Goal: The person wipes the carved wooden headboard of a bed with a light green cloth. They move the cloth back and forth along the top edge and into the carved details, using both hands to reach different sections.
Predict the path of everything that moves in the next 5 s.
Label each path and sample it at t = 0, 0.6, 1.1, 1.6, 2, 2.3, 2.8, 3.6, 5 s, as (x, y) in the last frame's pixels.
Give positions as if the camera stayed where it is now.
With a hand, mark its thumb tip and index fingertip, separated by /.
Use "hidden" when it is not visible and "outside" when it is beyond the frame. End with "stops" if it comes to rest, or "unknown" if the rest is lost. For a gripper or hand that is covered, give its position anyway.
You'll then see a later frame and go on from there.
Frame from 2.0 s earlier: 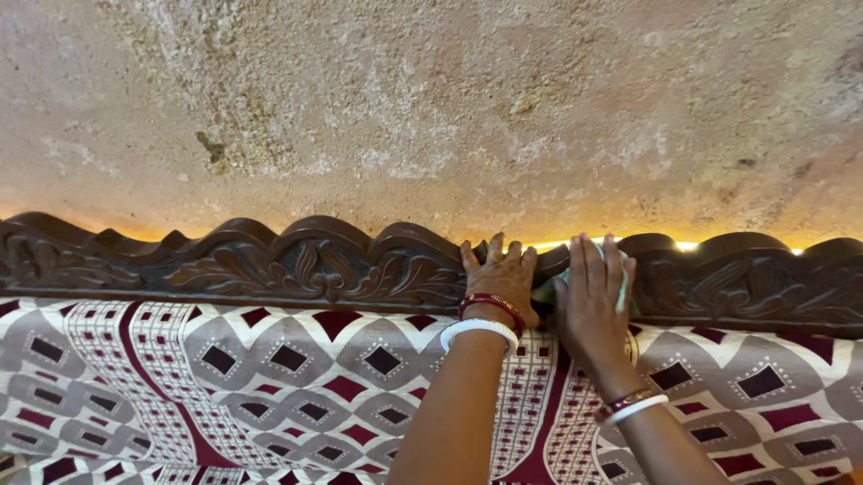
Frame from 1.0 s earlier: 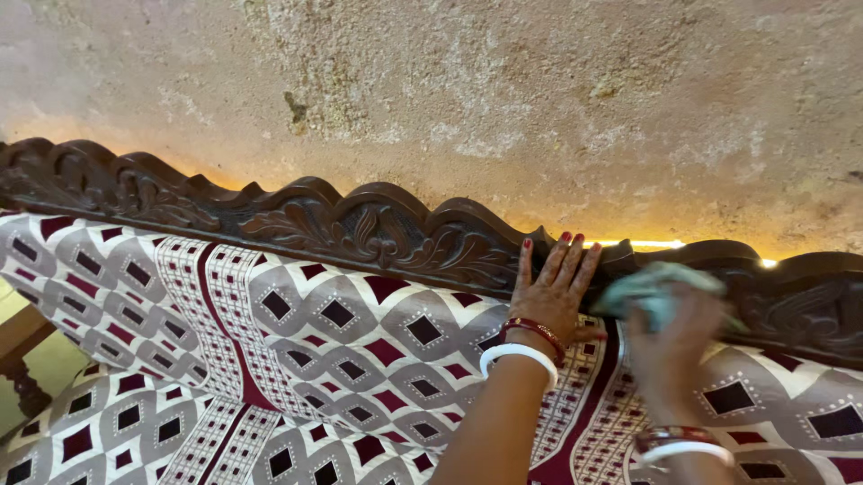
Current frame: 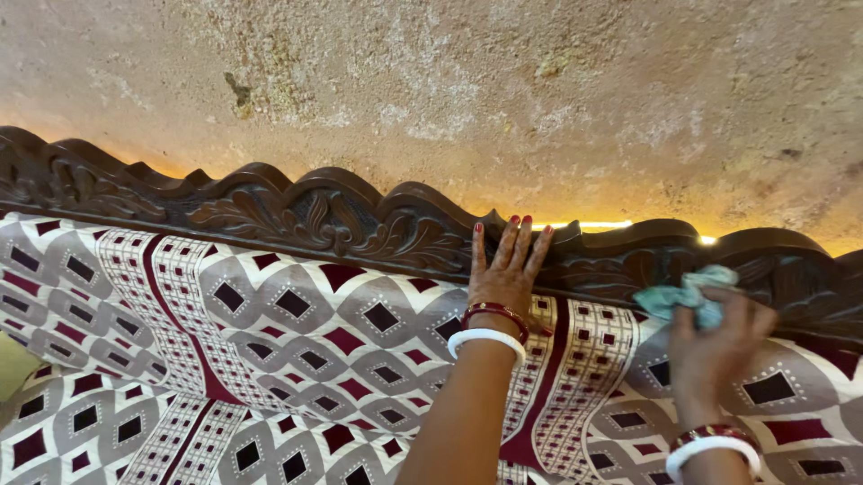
light green cloth: (690, 296) (639, 248) (581, 226) (574, 236) (526, 221) (540, 235) (535, 240) (582, 241) (536, 248)
left hand: (552, 337)/(548, 227) (550, 338)/(551, 223) (551, 337)/(551, 227) (521, 266)/(550, 224) (486, 245)/(504, 204) (485, 266)/(499, 214) (490, 276)/(510, 224) (488, 271)/(507, 218) (495, 275)/(516, 225)
right hand: (678, 300)/(702, 287) (633, 267)/(635, 248) (598, 231)/(593, 214) (583, 263)/(572, 237) (537, 237)/(538, 211) (543, 232)/(549, 223) (545, 249)/(541, 226) (567, 264)/(557, 233) (549, 256)/(545, 227)

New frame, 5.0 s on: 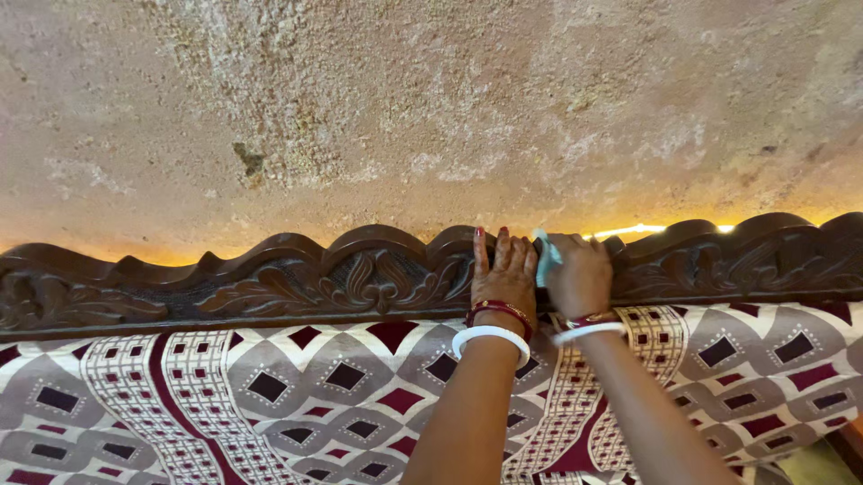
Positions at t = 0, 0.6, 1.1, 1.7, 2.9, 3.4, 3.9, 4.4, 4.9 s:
light green cloth: (547, 256) (560, 264) (579, 254) (720, 214) (647, 226) (669, 239) (690, 246) (746, 242) (756, 243)
left hand: (523, 290)/(529, 239) (521, 294)/(523, 241) (520, 300)/(522, 237) (530, 312)/(527, 234) (589, 305)/(584, 237) (608, 329)/(594, 247) (610, 331)/(585, 244) (684, 312)/(681, 229) (691, 317)/(683, 235)
right hand: (562, 260)/(551, 235) (576, 283)/(561, 250) (581, 282)/(571, 250) (705, 247)/(691, 211) (636, 272)/(616, 239) (672, 259)/(650, 230) (690, 249)/(681, 222) (769, 246)/(753, 206) (768, 256)/(765, 204)

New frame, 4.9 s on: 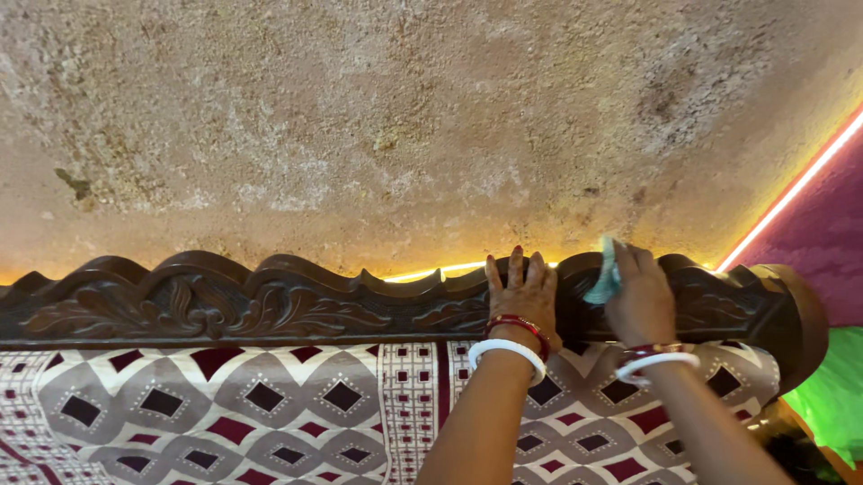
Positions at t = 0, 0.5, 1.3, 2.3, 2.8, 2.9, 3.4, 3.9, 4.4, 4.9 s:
light green cloth: (607, 273) (642, 280) (687, 285) (699, 274) (722, 291) (715, 285) (708, 288) (709, 289) (707, 278) (682, 276)
left hand: (553, 343)/(550, 265) (566, 348)/(546, 271) (619, 342)/(615, 255) (628, 334)/(624, 256) (633, 334)/(623, 257) (630, 332)/(626, 258) (627, 334)/(619, 257) (630, 335)/(617, 257) (632, 332)/(623, 257) (624, 333)/(617, 254)
right hand: (618, 286)/(612, 238) (654, 290)/(637, 258) (698, 285)/(699, 251) (727, 281)/(712, 245) (741, 294)/(731, 268) (728, 271)/(717, 256) (738, 278)/(722, 264) (740, 275)/(728, 262) (739, 265)/(726, 250) (705, 276)/(698, 250)

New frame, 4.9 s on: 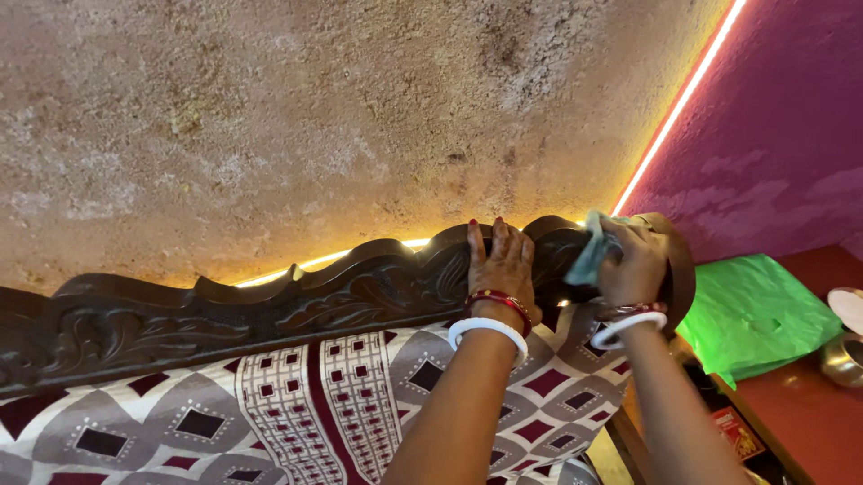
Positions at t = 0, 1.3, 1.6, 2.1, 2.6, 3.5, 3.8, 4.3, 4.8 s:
light green cloth: (592, 247) (556, 284) (594, 283) (539, 279) (461, 271) (387, 270) (399, 264) (442, 247) (321, 278)
left hand: (534, 313)/(522, 231) (502, 306)/(500, 220) (499, 311)/(505, 218) (437, 289)/(462, 214) (407, 320)/(397, 231) (339, 341)/(334, 258) (338, 341)/(328, 259) (334, 345)/(329, 261) (253, 289)/(239, 223)
right hand: (614, 244)/(605, 218) (563, 280)/(564, 270) (593, 290)/(594, 272) (542, 289)/(551, 268) (453, 297)/(442, 272) (385, 269)/(373, 254) (405, 250)/(408, 237) (453, 239)/(452, 223) (330, 291)/(321, 252)

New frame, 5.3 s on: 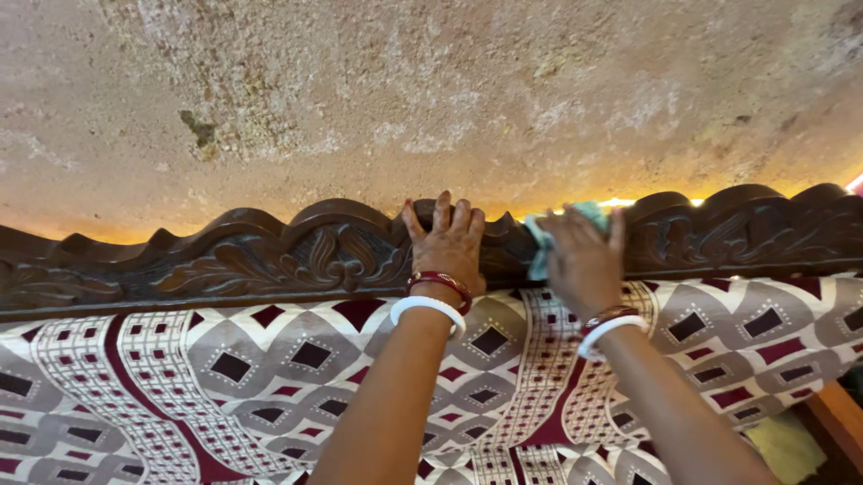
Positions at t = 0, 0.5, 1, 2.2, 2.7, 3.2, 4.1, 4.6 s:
light green cloth: (556, 232) (505, 230) (476, 215) (438, 231) (452, 198) (456, 189) (434, 180) (475, 230)
left hand: (470, 274)/(476, 209) (466, 277)/(455, 178) (457, 264)/(438, 184) (406, 273)/(400, 209) (399, 278)/(384, 189) (394, 281)/(385, 197) (390, 284)/(384, 197) (399, 282)/(384, 198)
right hand: (550, 243)/(540, 218) (508, 252)/(495, 223) (469, 224)/(461, 200) (445, 213)/(446, 194) (426, 234)/(419, 207) (423, 223)/(413, 195) (415, 226)/(410, 207) (478, 231)/(476, 194)

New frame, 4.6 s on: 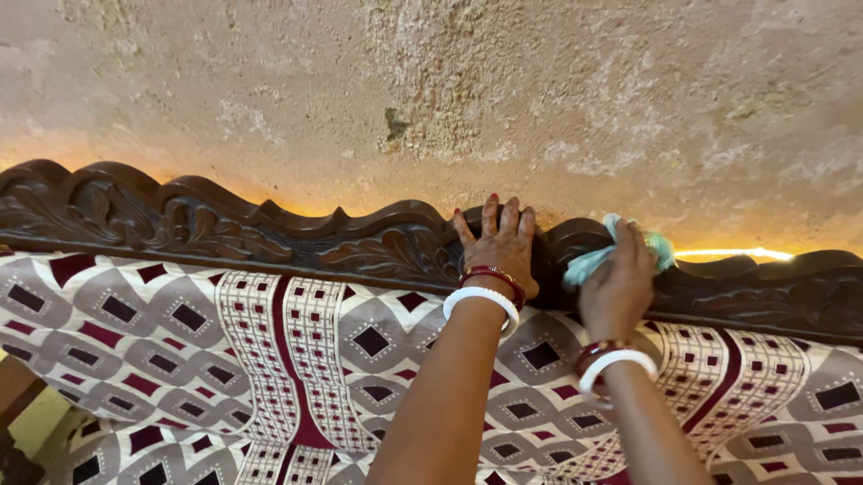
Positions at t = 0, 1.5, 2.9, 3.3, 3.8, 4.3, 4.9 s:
light green cloth: (611, 253) (634, 262) (566, 204) (514, 228) (523, 200) (497, 204) (496, 217)
left hand: (527, 288)/(526, 208) (520, 283)/(515, 205) (506, 276)/(518, 206) (497, 272)/(497, 198) (442, 274)/(453, 197) (439, 285)/(449, 204) (436, 285)/(448, 204)
right hand: (613, 255)/(619, 220) (636, 280)/(627, 233) (545, 244)/(533, 218) (525, 228)/(513, 204) (479, 235)/(481, 219) (479, 249)/(469, 223) (488, 249)/(473, 222)

